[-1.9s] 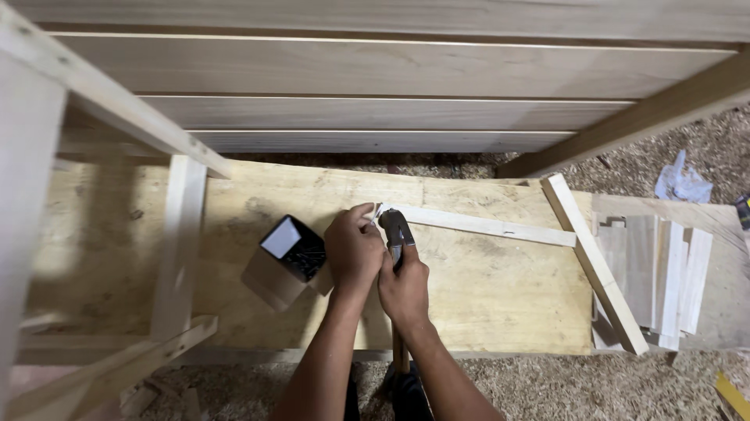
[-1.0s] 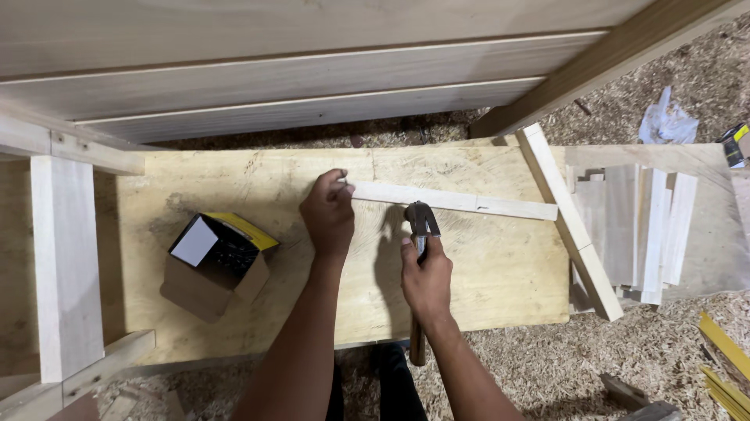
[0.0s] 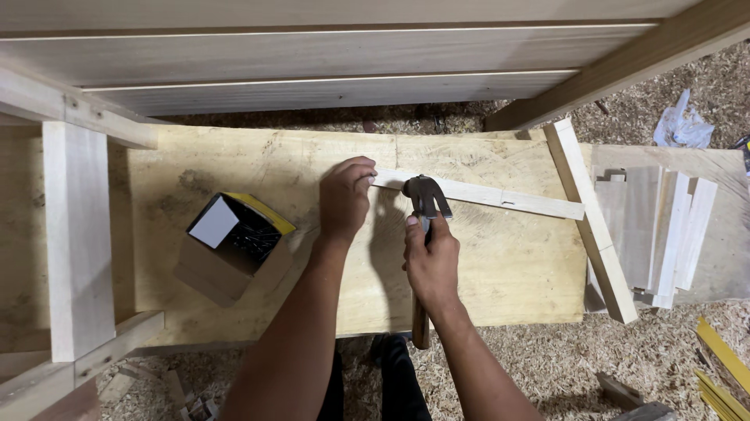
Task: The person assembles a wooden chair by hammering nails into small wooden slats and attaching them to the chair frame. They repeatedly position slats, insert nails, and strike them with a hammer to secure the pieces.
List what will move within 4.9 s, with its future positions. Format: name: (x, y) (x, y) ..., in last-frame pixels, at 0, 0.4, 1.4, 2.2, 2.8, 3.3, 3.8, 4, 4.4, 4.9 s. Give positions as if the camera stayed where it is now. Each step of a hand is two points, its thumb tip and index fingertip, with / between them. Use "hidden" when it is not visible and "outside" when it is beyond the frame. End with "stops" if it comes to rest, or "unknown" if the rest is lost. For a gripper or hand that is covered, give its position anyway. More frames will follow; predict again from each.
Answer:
claw hammer: (424, 243) (412, 231) (453, 251) (434, 211) (457, 267) (475, 272) stops
long wooden slat: (469, 193) (473, 193) (453, 190) (475, 196) (470, 194) (464, 191) stops
short wooden block: (671, 237) (671, 237) (671, 237) (671, 237) (671, 237) (671, 237) (671, 237) (671, 237) (645, 221) (684, 208)
left hand: (369, 177)/(373, 172) (370, 181)/(377, 173) (367, 186)/(376, 165) (360, 185)/(375, 161) (362, 187)/(369, 164) (415, 219)/(407, 189) (558, 241)/(572, 226) (576, 247)/(593, 234) (611, 264)/(629, 254) (622, 233)/(616, 205)
right hand: (410, 220)/(409, 223) (400, 214)/(394, 208) (426, 232)/(419, 211) (428, 196)/(420, 200) (431, 253)/(441, 240) (459, 254)/(466, 241) (573, 261)/(581, 257) (596, 262)/(609, 260) (602, 255)/(630, 259) (624, 265)/(644, 251)

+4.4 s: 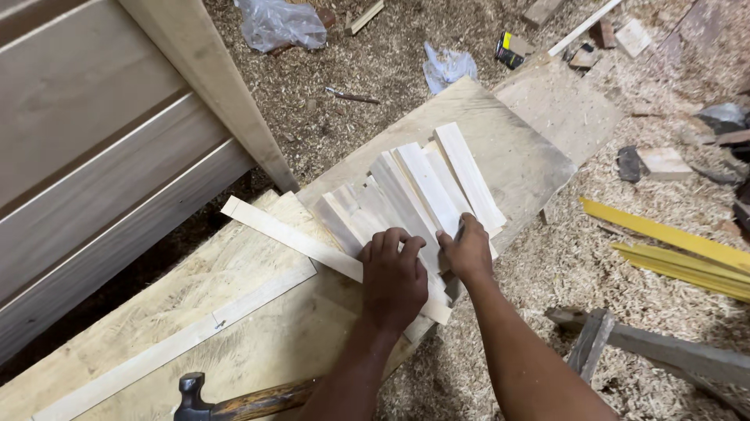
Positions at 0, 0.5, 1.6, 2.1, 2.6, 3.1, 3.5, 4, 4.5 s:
long wooden slat: (182, 341) (182, 341) (254, 303) (282, 287) (99, 314) outside outside outside outside
short wooden block: (429, 193) (408, 187) outside outside outside outside outside outside outside
left hand: (417, 263)/(421, 243) (385, 242)/(365, 219) outside/(0, 414) (7, 419)/(46, 399) (34, 395)/(86, 355) (88, 364)/(112, 330) (86, 366)/(103, 334) (84, 367)/(104, 335) (67, 371)/(97, 338)
right hand: (440, 233)/(466, 217) (436, 248)/(444, 222) (264, 320)/(231, 283) (322, 276)/(310, 254) (194, 301)/(202, 273) (58, 353)/(38, 301) (116, 352)/(54, 290) (79, 389)/(52, 316) (77, 387)/(37, 320)

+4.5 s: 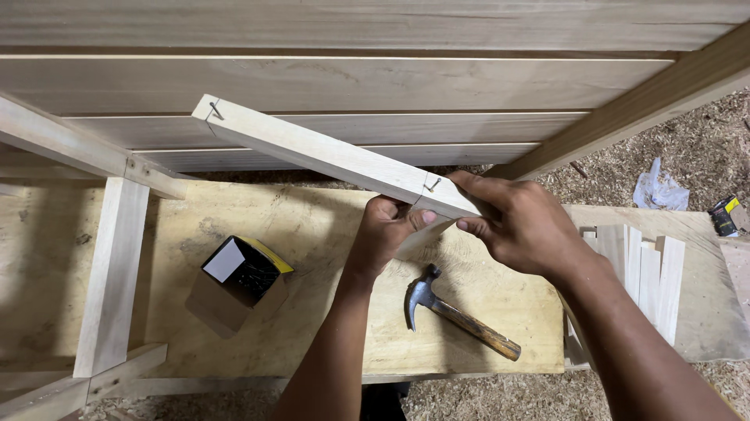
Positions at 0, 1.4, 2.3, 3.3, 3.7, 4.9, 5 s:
long wooden slat: (373, 171) (356, 182) (378, 155) (377, 150) (374, 150) stops
short wooden block: (422, 230) (406, 232) (426, 194) stops
metal nail: (216, 110) (191, 156) (217, 140) stops
left hand: (434, 211)/(436, 203) (392, 211)/(402, 193) (408, 183)/(414, 164) (404, 178)/(417, 159) (403, 175)/(412, 158) (405, 172)/(409, 154) (402, 169)/(409, 154)
right hand: (454, 224)/(450, 175) (405, 222)/(408, 198) (432, 183)/(432, 161) (432, 177)/(428, 164) (430, 173)/(427, 160) (426, 171)/(429, 157) (427, 171)/(430, 152)

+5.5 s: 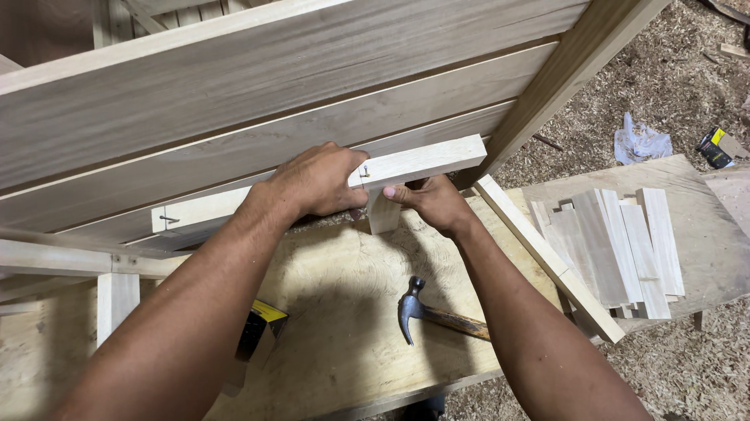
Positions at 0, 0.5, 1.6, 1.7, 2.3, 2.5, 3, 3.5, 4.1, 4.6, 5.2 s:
claw hammer: (442, 318) (442, 318) (442, 318) (442, 318) (457, 332) (452, 320) (478, 227) (545, 210) (458, 251) hidden (464, 262)
long wooden slat: (322, 184) (323, 184) (326, 187) (326, 186) (332, 194) (335, 194) (336, 198) (347, 193) stops
metal nail: (169, 219) (168, 217) (173, 218) (174, 217) (187, 225) (195, 227) (211, 224) (221, 222) stops
left hand: (357, 196)/(359, 185) (356, 200)/(358, 184) (365, 199)/(368, 185) (366, 198)/(365, 184) (375, 207)/(372, 192) (379, 209)/(374, 193) (388, 209)/(383, 192) (389, 205)/(384, 188) (391, 210)/(396, 185) (389, 208)/(382, 197) (392, 205)/(391, 183)
right hand: (386, 191)/(386, 174) (386, 193)/(386, 179) (396, 230)/(399, 193) (401, 239)/(403, 205) (432, 320)/(439, 307) (442, 310)/(441, 304) (462, 212)/(473, 153) (518, 249)/(526, 182) (439, 220)/(446, 195) outside/(677, 241) (438, 225)/(448, 199)

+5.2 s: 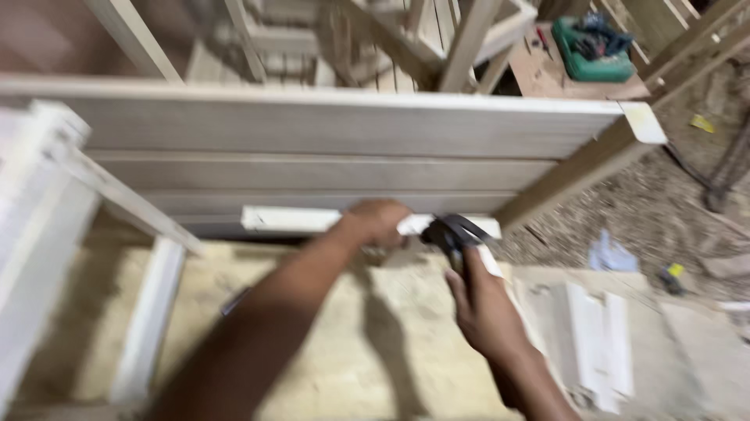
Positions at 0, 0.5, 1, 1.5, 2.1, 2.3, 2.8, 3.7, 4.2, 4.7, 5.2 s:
claw hammer: (475, 287) (540, 260) (482, 276) (463, 278) (460, 274) (457, 276) (454, 272) (454, 275) (455, 278) (455, 278) (493, 276)
metal nail: (259, 220) (261, 220) (261, 219) (263, 221) (261, 220) (261, 221) (261, 218) (261, 218) (261, 218) (261, 218) (248, 205)
metal nail: hidden hidden hidden hidden hidden hidden hidden hidden hidden (419, 199) (415, 217)
left hand: (406, 246)/(408, 229) (404, 244)/(400, 236) (404, 245)/(406, 227) (405, 247)/(407, 228) (408, 242)/(410, 221) (401, 244)/(412, 214) (270, 279)/(265, 276) (264, 326)/(269, 324) (275, 297)/(272, 301) (419, 206)/(420, 197) (417, 219)/(417, 214)
right hand: (446, 267)/(457, 250) (459, 253)/(470, 239) (457, 256)/(463, 243) (439, 256)/(451, 244) (438, 247)/(455, 242) (437, 250)/(453, 244) (435, 242)/(452, 241) (438, 244)/(455, 245) (435, 245)/(450, 245) (431, 246)/(447, 246) (466, 243)/(471, 240)

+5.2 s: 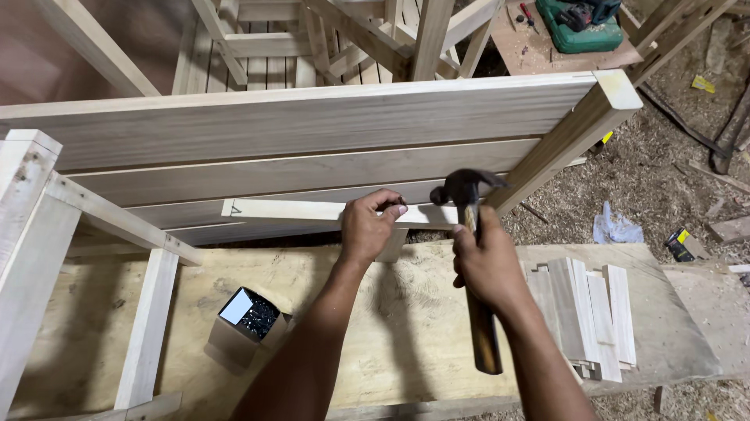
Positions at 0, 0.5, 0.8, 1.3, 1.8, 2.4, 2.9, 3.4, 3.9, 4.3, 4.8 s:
claw hammer: (475, 257) (489, 250) (494, 248) (509, 240) (495, 250) (454, 294) (459, 277) (464, 285) (476, 256) (511, 224) (500, 232)
metal nail: (403, 206) (416, 212) (419, 215) (417, 216) (417, 218) (413, 208) (410, 217) stops
left hand: (406, 208)/(405, 203) (418, 213)/(418, 209) (418, 215)/(417, 211) (414, 215)/(415, 212) (411, 215)/(415, 213) (405, 234)/(416, 204) (398, 232)/(403, 215) (404, 237)/(401, 226) (411, 231)/(410, 219) (408, 232)/(409, 214) (407, 229)/(409, 209)
right hand: (453, 227)/(458, 223) (463, 236)/(480, 190) (472, 242)/(493, 191) (490, 244)/(505, 204) (479, 252)/(498, 194) (448, 306)/(445, 272) (442, 283)/(427, 273) (450, 292)/(448, 276) (456, 250)/(461, 198) (495, 239)/(509, 198) (492, 240)/(503, 200)

